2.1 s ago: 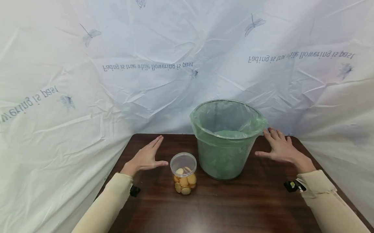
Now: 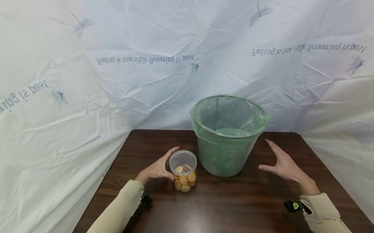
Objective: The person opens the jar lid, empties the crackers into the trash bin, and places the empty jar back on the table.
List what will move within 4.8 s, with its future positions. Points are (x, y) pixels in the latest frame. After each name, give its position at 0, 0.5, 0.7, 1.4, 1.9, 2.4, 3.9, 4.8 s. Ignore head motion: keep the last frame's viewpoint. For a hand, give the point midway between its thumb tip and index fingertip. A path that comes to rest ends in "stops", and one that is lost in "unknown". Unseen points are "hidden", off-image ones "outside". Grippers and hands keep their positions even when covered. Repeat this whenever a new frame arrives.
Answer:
clear plastic jar of crackers: (184, 175) (184, 175) (184, 175) (185, 176) (185, 176) (186, 176) (195, 182) (200, 185)
clear round jar lid: (183, 162) (183, 162) (183, 162) (184, 163) (184, 164) (185, 163) (195, 169) (200, 172)
left hand: (177, 162) (180, 168) (182, 169) (184, 171) (185, 172) (186, 172) (196, 178) (201, 181)
right hand: (266, 153) (264, 156) (265, 158) (260, 165) (253, 167) (244, 170) (226, 176) (218, 176)

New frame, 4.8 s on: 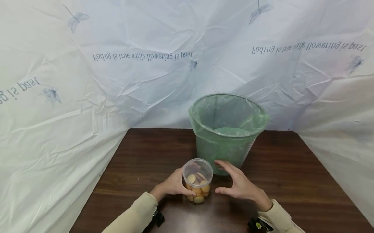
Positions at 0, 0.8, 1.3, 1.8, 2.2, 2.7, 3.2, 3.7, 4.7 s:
right hand: (216, 176) (209, 179) (205, 179) stops

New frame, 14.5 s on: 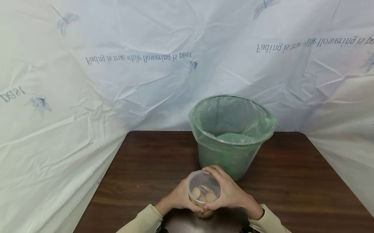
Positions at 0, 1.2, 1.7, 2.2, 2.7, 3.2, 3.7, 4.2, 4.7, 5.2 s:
right hand: (204, 189) (205, 189) (205, 189) (206, 189) (205, 189) (205, 189) (206, 188) (212, 185) (210, 188) (210, 190)

